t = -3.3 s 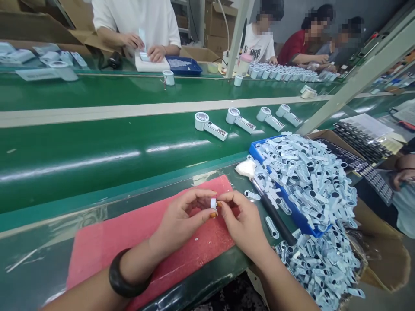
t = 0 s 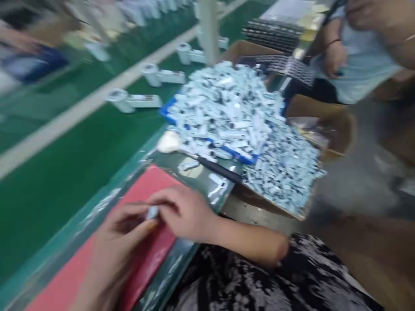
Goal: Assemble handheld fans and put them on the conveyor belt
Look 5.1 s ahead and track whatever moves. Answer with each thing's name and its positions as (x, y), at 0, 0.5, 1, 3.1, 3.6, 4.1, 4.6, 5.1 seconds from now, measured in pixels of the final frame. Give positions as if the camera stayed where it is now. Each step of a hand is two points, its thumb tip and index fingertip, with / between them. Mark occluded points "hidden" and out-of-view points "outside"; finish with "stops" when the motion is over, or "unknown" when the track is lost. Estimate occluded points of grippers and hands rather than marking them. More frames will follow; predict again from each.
light blue cover with black button: (152, 213) (141, 212) (119, 208) hidden (107, 209) (73, 235) (92, 232) (99, 230)
left hand: (160, 215)/(149, 209) (144, 218)/(140, 211) (116, 215)/(123, 200) unknown
right hand: (149, 209)/(138, 209) (148, 213)/(146, 209) (181, 171)/(173, 165) outside (176, 31)/(175, 8) (105, 229)/(76, 238) (88, 240)/(97, 235) (78, 248)/(108, 232)

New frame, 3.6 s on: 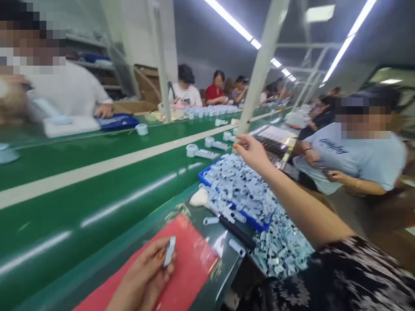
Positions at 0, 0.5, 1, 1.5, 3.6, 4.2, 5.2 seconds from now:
light blue cover with black button: (170, 251) (156, 266) (171, 266) (175, 265) (172, 267) (142, 307) outside
left hand: (168, 260)/(170, 249) (166, 273)/(163, 272) (167, 270)/(164, 258) (175, 273)/(175, 258) outside/(75, 306) outside outside
right hand: (234, 149)/(235, 141) (178, 266)/(164, 268) (172, 271)/(170, 271) (174, 273)/(177, 270) (177, 269)/(171, 266) (152, 307)/(154, 302) outside

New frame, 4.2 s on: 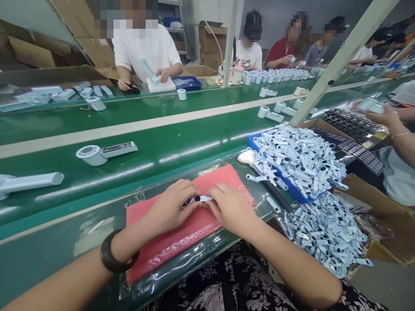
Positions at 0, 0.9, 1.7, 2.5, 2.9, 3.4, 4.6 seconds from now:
light blue handheld fan body: (191, 202) (208, 227) (215, 135) (237, 125) stops
light blue handheld fan body: (106, 152) (106, 152) (106, 152) (163, 181) (204, 201) (193, 200) (211, 210)
light blue cover with black button: (204, 199) (207, 213) hidden hidden hidden hidden hidden
light blue cover with black button: hidden hidden (248, 177) (217, 199) (214, 193) (207, 198) (211, 211)
left hand: (200, 201)/(203, 199) (202, 217)/(206, 210) (203, 137)/(207, 138) unknown
right hand: (209, 201)/(209, 200) (208, 215)/(202, 204) (250, 177)/(250, 176) (221, 201)/(220, 199) (223, 191)/(219, 194) (210, 195)/(212, 200) (209, 218)/(205, 201)

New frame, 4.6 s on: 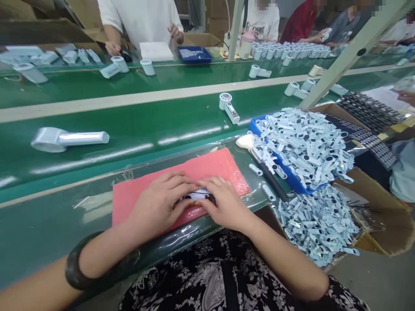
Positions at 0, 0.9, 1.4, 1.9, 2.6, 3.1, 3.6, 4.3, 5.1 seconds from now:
light blue handheld fan body: (193, 195) (221, 102) stops
light blue handheld fan body: (68, 138) (68, 138) (91, 145) (188, 184) (189, 190) (191, 201) (198, 156) (184, 102) (184, 102)
light blue handheld fan body: hidden hidden hidden outside outside outside outside (24, 149) (181, 182)
light blue cover with black button: hidden (211, 175) (211, 184) (203, 176) (197, 195) (196, 196) hidden hidden hidden
light blue cover with black button: hidden hidden hidden hidden hidden hidden hidden (209, 180) (211, 171)
left hand: (193, 198)/(197, 191) (159, 117)/(158, 105) (87, 147)/(83, 144) (191, 187)/(187, 184) (189, 196)/(190, 196) (192, 200)/(195, 193) (181, 157)/(187, 155) (36, 136)/(22, 134) (180, 182)/(178, 176)
right hand: (197, 202)/(194, 185) (219, 178)/(213, 170) (217, 187)/(214, 185) (209, 182)/(209, 182) (197, 196)/(194, 184) (198, 200)/(191, 186) (247, 183)/(249, 177) (216, 182)/(209, 180) (219, 178)/(213, 174)

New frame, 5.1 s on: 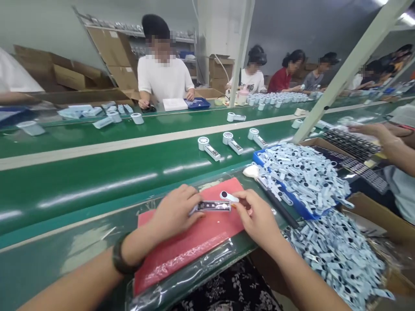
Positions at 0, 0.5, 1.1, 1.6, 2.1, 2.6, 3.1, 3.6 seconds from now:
light blue handheld fan body: (207, 206) (204, 205) (205, 202) (220, 219) (218, 201) (200, 145) stops
light blue cover with black button: (229, 197) (211, 204) (213, 207) (217, 219) hidden hidden hidden hidden
light blue cover with black button: hidden hidden hidden hidden hidden hidden (239, 185) (220, 186)
left hand: (201, 208)/(198, 203) (211, 208)/(213, 204) (208, 207)/(213, 207) (213, 223)/(215, 216) (199, 197)/(203, 197) (209, 173)/(215, 168) (226, 198)/(230, 188) (218, 187)/(217, 183)
right hand: (236, 202)/(230, 200) (218, 206)/(216, 206) (219, 207)/(216, 208) (218, 224)/(217, 220) (243, 214)/(239, 204) (276, 180)/(275, 177) (243, 187)/(241, 184) (222, 189)/(219, 184)

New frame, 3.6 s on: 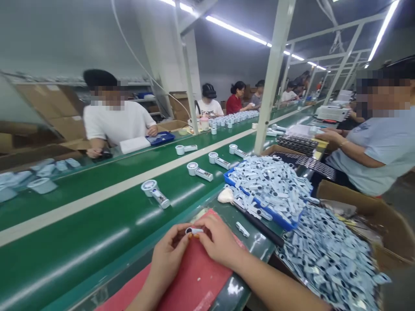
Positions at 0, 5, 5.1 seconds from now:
black sheet of round stickers: (308, 162) (267, 164) (258, 176)
right hand: (197, 233)/(192, 228) (309, 168)/(299, 170) (303, 184)/(292, 183)

